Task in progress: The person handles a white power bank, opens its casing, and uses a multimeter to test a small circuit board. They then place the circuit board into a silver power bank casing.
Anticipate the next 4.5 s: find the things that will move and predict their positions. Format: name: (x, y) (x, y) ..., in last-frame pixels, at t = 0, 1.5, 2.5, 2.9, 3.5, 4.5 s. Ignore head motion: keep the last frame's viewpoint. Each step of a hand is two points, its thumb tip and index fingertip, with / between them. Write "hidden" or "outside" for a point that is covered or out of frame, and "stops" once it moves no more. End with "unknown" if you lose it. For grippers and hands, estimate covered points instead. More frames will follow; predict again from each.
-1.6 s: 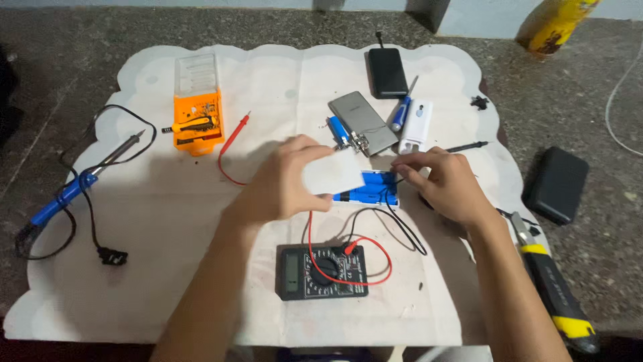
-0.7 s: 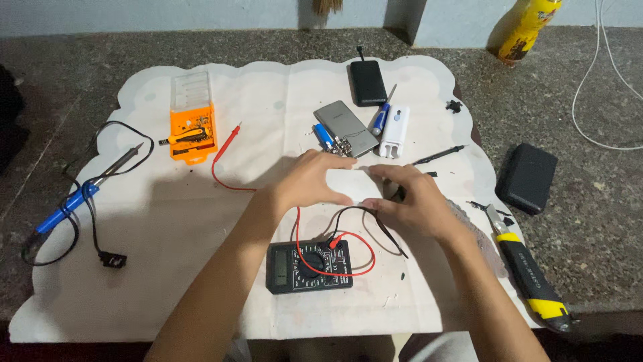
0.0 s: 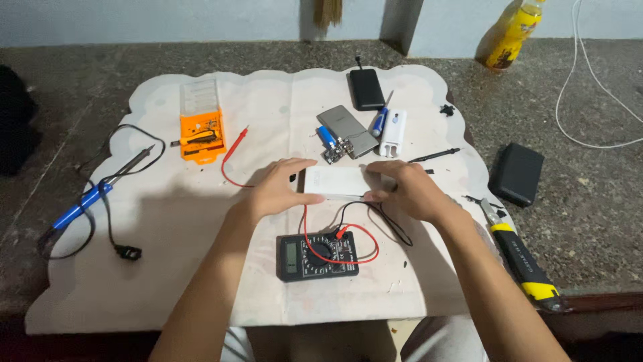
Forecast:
white power bank: (342, 189) (356, 189) (358, 187) (357, 185) (355, 188) (335, 187)
white power bank cover: (342, 180) (359, 181) (361, 180) (359, 179) (356, 182) (335, 182)
left hand: (320, 201)/(316, 162) (350, 180)/(348, 165) (359, 196)/(346, 167) (360, 193)/(349, 162) (348, 197)/(342, 168) (310, 206)/(310, 154)
right hand: (367, 199)/(368, 168) (376, 204)/(370, 166) (377, 207)/(384, 163) (378, 205)/(383, 165) (378, 206)/(383, 165) (359, 201)/(360, 167)

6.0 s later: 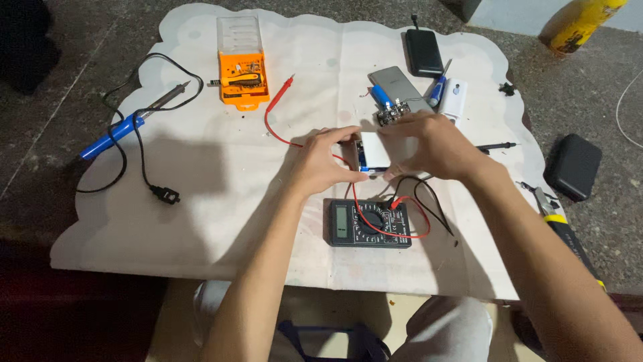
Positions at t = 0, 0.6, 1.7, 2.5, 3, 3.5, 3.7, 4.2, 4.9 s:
white power bank: (378, 156) (371, 159) (373, 157) (375, 159) (393, 162) (412, 163) (413, 160) (407, 168) (411, 171)
white power bank cover: (380, 150) (372, 154) (375, 152) (377, 155) (393, 159) (414, 161) (415, 159) (409, 166) hidden
left hand: (362, 179)/(357, 129) (361, 179)/(357, 128) (361, 178)/(359, 130) (363, 179)/(364, 139) (366, 164)/(369, 145) (409, 169)/(417, 141) (408, 164)/(410, 142) (406, 188)/(393, 154) (392, 184)/(391, 169)
right hand: (394, 179)/(384, 132) (383, 183)/(378, 137) (384, 181)/(379, 136) (378, 190)/(381, 137) (428, 155)/(421, 144) (425, 164)/(427, 146) (427, 162)/(432, 135) (427, 174)/(433, 138) (430, 192)/(430, 168)

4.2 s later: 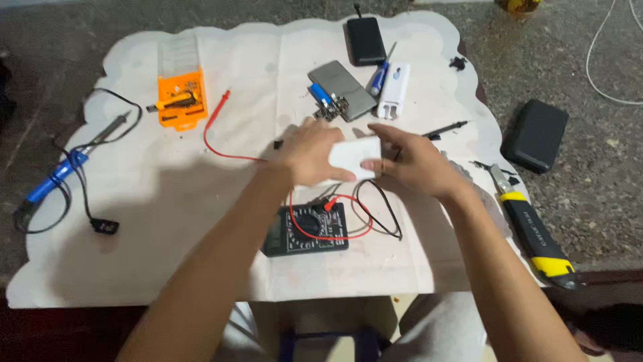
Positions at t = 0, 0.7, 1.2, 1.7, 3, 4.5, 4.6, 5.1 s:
white power bank: (348, 160) (343, 165) (343, 165) (344, 169) (332, 191) (333, 201) (338, 202) (334, 207)
left hand: (351, 180)/(337, 146) (325, 180)/(323, 165) (324, 178)/(322, 159) (320, 191)/(308, 143) (314, 207)/(298, 181) (312, 242)/(300, 211) (312, 243)/(299, 213) (324, 247)/(300, 220)
right hand: (362, 165)/(368, 126) (366, 183)/(365, 158) (361, 183)/(362, 157) (365, 183)/(367, 162) (337, 211)/(336, 162) (406, 160)/(376, 135) (397, 175)/(365, 142) (370, 165)/(321, 166)

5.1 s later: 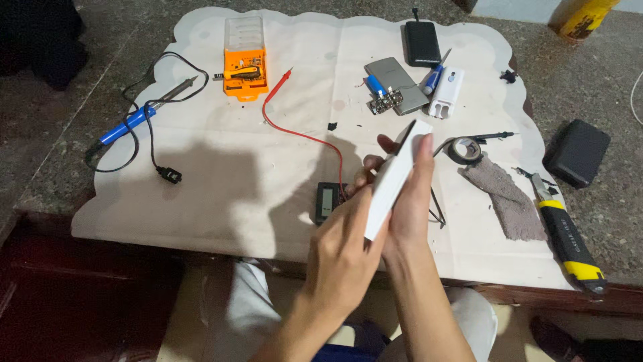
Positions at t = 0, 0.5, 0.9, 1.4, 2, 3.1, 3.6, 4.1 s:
white power bank: (396, 179) (404, 161) (368, 151) (366, 165) (366, 177) (405, 212) (361, 199) (474, 166)
black digital multimeter: (334, 203) (334, 203) (334, 203) (334, 203) (334, 203) (334, 203) (334, 203) (358, 200)
left hand: (384, 214)/(368, 184) (360, 212)/(378, 201) (350, 202)/(342, 189) (356, 194)/(361, 188) (360, 206)/(362, 201) (402, 251)/(380, 232) (335, 208)/(358, 225) (362, 226)/(327, 166)
right hand: (434, 144)/(381, 146) (447, 96)/(405, 122) (441, 113)/(382, 117) (375, 153)/(373, 135) (362, 163)/(369, 141) (425, 195)/(389, 160) (355, 215)/(352, 192) (483, 172)/(472, 168)

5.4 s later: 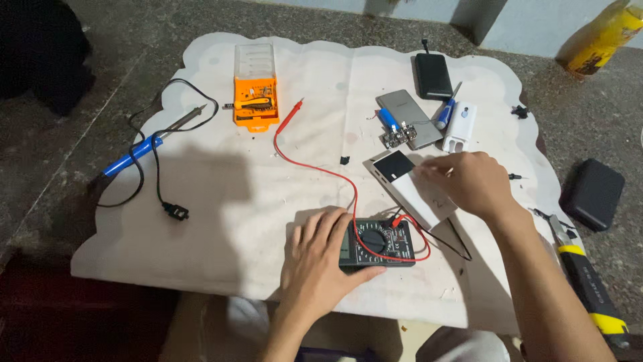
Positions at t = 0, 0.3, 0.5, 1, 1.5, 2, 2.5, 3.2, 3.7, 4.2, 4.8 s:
white power bank: (412, 188) (403, 180) (429, 176) hidden hidden hidden hidden hidden hidden hidden hidden
black digital multimeter: (377, 243) (376, 242) (378, 241) (376, 242) (374, 246) (376, 245) (364, 255) stops
red multimeter probe: (289, 117) (289, 117) (289, 117) (289, 117) (289, 117) (289, 117) (295, 111) (292, 116) (293, 118) (303, 123) (309, 121)
black multimeter probe: (512, 177) (512, 177) (512, 177) (512, 177) (512, 177) (508, 177) (454, 153) (472, 140) (576, 186) (530, 148) (509, 133)
thick black power bank: (594, 194) (594, 194) (594, 194) (594, 194) (594, 194) (594, 194) (594, 194) (594, 194) (595, 190) (509, 138) (492, 125)
left hand: (382, 272)/(347, 213) (381, 271)/(347, 213) (382, 269)/(346, 212) (382, 269)/(346, 212) (382, 271)/(346, 213) (379, 257)/(349, 213) (309, 138)/(290, 115) (284, 135)/(277, 118) (284, 139)/(282, 126) (286, 139)/(284, 127) (304, 137)/(296, 130)
right hand: (418, 174)/(427, 168) (402, 207)/(421, 163) (438, 189)/(449, 157) (594, 255)/(626, 253) (593, 248)/(619, 246) (445, 183)/(438, 173) (426, 162)/(442, 135) (452, 141)/(464, 135) (575, 198)/(628, 224) (506, 150)/(529, 155) (485, 128)/(518, 122)

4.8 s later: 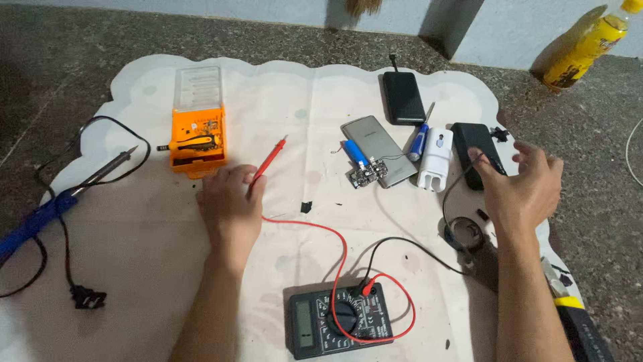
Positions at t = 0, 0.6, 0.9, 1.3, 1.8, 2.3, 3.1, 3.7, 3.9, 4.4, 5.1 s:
red multimeter probe: (268, 161) (340, 152) (320, 134) (342, 158) (337, 154) (321, 160) stops
black multimeter probe: (497, 167) (396, 183) (384, 182) (386, 165) (393, 162) (395, 165) (395, 171) stops
small circuit board: (367, 174) (356, 179) (343, 193) stops
left hand: (263, 180)/(253, 172) (315, 153)/(320, 149) (289, 136)/(300, 137) (332, 152)/(327, 158) (342, 164)/(353, 162) (330, 171)/(329, 168) stops
right hand: (471, 160)/(507, 152) (371, 197)/(375, 175) (362, 209)/(361, 177) (372, 187)/(365, 170) (371, 181)/(365, 175) (386, 157)/(375, 184) (378, 167)/(371, 186) stops

